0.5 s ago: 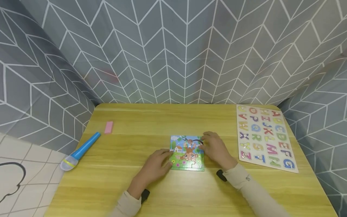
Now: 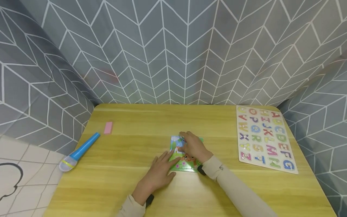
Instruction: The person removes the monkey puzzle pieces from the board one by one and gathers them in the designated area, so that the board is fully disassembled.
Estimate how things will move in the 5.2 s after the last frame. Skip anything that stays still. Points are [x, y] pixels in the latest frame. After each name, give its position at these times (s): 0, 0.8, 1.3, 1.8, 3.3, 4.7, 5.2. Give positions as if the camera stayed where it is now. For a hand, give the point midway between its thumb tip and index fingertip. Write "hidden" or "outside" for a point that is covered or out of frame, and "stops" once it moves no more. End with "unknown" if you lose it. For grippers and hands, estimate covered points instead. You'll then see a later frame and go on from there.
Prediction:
puzzle piece with cloud and leaves: [177, 142] [176, 142] [176, 142] [176, 142] [201, 137] [203, 142] [203, 141]
right hand: [177, 143] [174, 144] [175, 145] [174, 144] [199, 134] [202, 137] [189, 144]

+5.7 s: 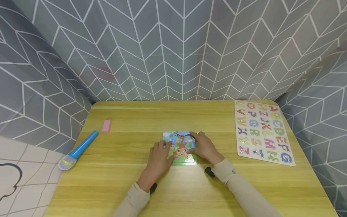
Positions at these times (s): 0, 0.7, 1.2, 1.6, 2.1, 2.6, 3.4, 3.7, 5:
left hand: [172, 150] [177, 140] [177, 139] [178, 139] [177, 139] [178, 139] [177, 139] [177, 139] [172, 146]

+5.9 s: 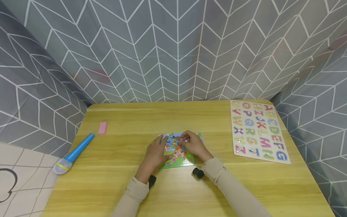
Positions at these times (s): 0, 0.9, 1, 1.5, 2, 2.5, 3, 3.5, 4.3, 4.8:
puzzle piece with monkey tail: [177, 140] [175, 140] [178, 140] [205, 133] [210, 135] [210, 138] stops
right hand: [178, 141] [179, 140] [182, 138] [209, 130] [216, 133] [216, 135] [215, 136] [215, 137] [197, 139] [184, 146]

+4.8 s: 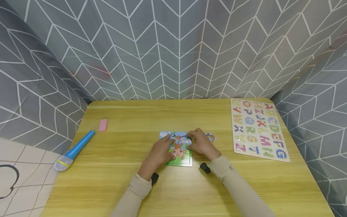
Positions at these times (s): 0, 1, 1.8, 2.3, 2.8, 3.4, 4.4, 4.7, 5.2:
puzzle piece with curved branch: [185, 138] [185, 138] [182, 138] [182, 138] [181, 138] [181, 138] [184, 137] [189, 137] [208, 134]
right hand: [184, 143] [181, 146] [181, 146] [181, 146] [178, 148] [178, 142] [181, 138] [185, 136] [206, 132]

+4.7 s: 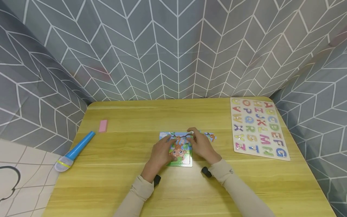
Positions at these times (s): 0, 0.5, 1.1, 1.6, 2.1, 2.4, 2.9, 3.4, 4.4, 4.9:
puzzle piece with curved branch: [189, 136] [207, 134] [221, 137] stops
right hand: [185, 135] [206, 131] [221, 134] [222, 135] [220, 133] [220, 133] [220, 133] [221, 134] [186, 143] [175, 149]

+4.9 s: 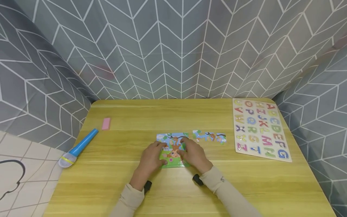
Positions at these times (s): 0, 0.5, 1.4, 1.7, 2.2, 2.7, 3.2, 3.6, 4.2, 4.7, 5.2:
right hand: [177, 148] [177, 150] [177, 151] [174, 151] [169, 153] stops

